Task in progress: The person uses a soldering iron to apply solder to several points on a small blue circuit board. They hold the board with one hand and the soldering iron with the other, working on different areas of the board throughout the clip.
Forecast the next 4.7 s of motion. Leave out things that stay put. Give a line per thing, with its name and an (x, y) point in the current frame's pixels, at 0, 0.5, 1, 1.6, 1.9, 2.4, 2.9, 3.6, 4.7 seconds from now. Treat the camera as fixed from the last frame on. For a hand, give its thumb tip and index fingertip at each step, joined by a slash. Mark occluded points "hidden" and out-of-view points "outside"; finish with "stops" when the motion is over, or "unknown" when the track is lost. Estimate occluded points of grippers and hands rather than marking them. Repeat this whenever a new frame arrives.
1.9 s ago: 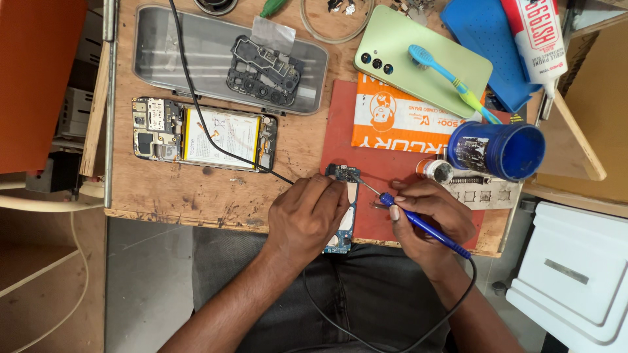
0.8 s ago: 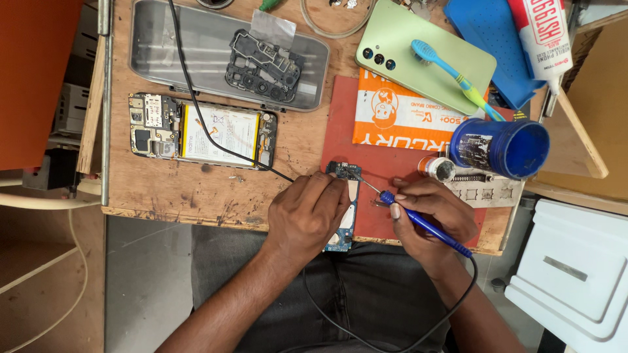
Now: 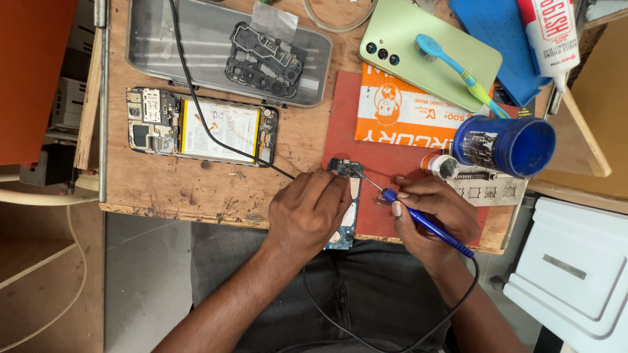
blue soldering iron: (418, 217) (416, 219) (408, 228) (410, 223) (407, 228) (412, 225) (424, 216) (422, 216) (429, 210)
right hand: (395, 197)/(404, 196) (392, 200)/(402, 199) (384, 204)/(392, 204) (387, 202)/(396, 202) (383, 206)/(390, 205) (393, 206)/(402, 205) (401, 198)/(410, 197) (399, 197)/(408, 195) (406, 198)/(419, 193)

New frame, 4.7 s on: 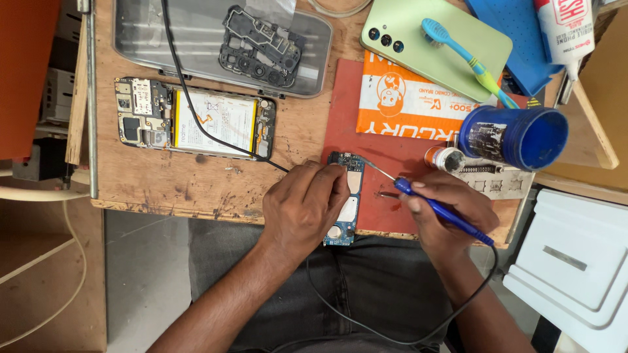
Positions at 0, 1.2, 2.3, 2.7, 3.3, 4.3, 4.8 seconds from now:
blue soldering iron: (432, 204) (425, 206) (426, 207) (426, 207) (423, 211) (407, 229) (404, 227)
right hand: (408, 192)/(421, 186) (401, 189)/(412, 189) (404, 190)/(414, 190) (402, 189)/(414, 189) (398, 192)/(410, 189) (387, 203)/(396, 201) (380, 203)/(393, 201)

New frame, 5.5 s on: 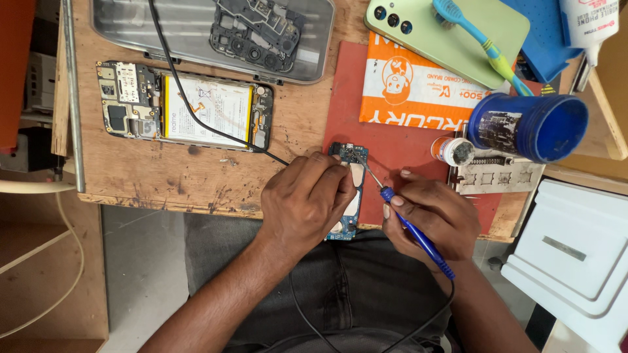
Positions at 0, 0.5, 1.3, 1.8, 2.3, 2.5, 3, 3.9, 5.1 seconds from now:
blue soldering iron: (411, 227) (413, 223) (416, 221) (422, 217) (415, 218) stops
right hand: (386, 196)/(397, 198) (390, 199)/(402, 196) (395, 196)/(408, 194) (401, 191)/(413, 191) (389, 193)/(402, 191) stops

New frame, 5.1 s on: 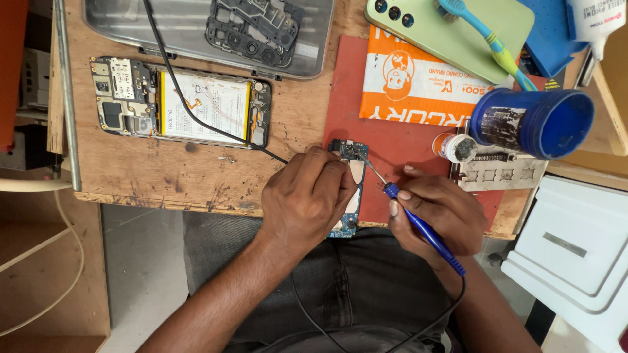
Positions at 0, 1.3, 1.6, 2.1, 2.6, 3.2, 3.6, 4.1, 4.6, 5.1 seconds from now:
blue soldering iron: (414, 218) (431, 205) (431, 206) (431, 204) (431, 203) (430, 203) (437, 205) (437, 200) (441, 198) (443, 199)
left hand: (341, 165)/(336, 171) (342, 166)/(339, 169) (341, 166)/(337, 169) (341, 167)/(339, 170) (341, 166)/(338, 169) (342, 167)/(339, 168) (342, 165)/(341, 168) (351, 164)/(350, 162) stops
right hand: (391, 192)/(404, 190) (405, 182)/(418, 184) (404, 183)/(416, 183) (404, 180)/(417, 182) (406, 181)/(415, 182) (403, 180)/(413, 181) (415, 182)/(424, 184) (414, 180)/(429, 184) (417, 179)/(432, 180) (419, 179)/(434, 180)

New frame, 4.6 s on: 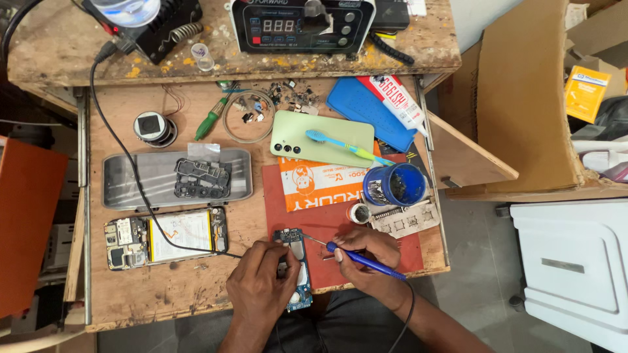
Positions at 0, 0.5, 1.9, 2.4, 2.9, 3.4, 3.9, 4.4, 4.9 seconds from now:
blue soldering iron: (357, 258) (359, 258) (358, 258) (359, 258) (359, 258) (362, 258) (360, 257) (360, 256) (375, 272)
right hand: (337, 249)/(345, 246) (339, 248)/(347, 246) (338, 250)/(346, 246) (337, 251)/(346, 245) (338, 250)/(346, 245) (345, 251)/(348, 243) (341, 251)/(345, 244) (340, 250)/(345, 243) (361, 264)/(364, 251)

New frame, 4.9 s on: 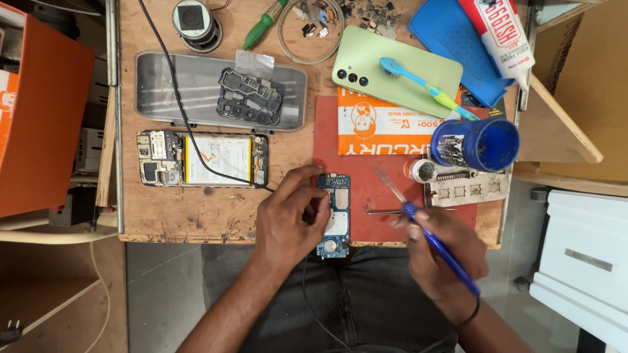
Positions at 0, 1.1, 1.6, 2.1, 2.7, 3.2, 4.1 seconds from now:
blue soldering iron: (428, 235) (419, 237) (396, 224) (383, 227) (379, 228) (389, 223) (403, 213)
small blue circuit board: (335, 216) (344, 205) stops
right hand: (412, 224)/(420, 211) (416, 271)/(395, 223) (373, 215)/(385, 201) (362, 207)/(372, 205) (358, 208)/(367, 209) (367, 202)/(383, 204) (372, 190)/(376, 203)

